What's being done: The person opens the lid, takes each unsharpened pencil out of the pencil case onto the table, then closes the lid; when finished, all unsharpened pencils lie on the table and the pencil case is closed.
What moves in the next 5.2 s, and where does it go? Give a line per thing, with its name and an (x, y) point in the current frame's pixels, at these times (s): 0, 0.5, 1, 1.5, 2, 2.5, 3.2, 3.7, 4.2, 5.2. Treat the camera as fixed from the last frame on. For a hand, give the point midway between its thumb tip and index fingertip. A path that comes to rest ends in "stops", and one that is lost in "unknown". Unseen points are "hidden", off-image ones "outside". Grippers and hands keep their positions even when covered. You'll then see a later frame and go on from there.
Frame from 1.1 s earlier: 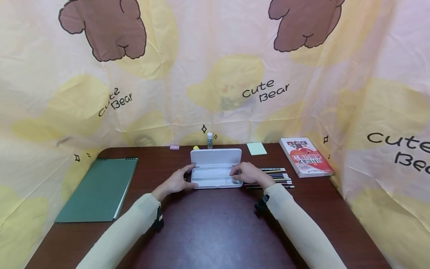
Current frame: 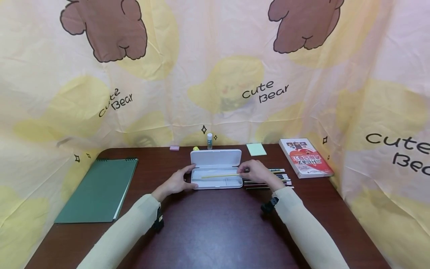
yellow unsharpened pencil: (221, 176) (235, 175) (252, 178) (263, 183) (264, 185) (264, 186) (264, 186) (264, 186) (264, 186) hidden
right hand: (243, 176) (259, 175) (275, 179) (285, 184) (286, 185) (279, 178) (253, 166) (244, 158) (245, 157) (242, 175)

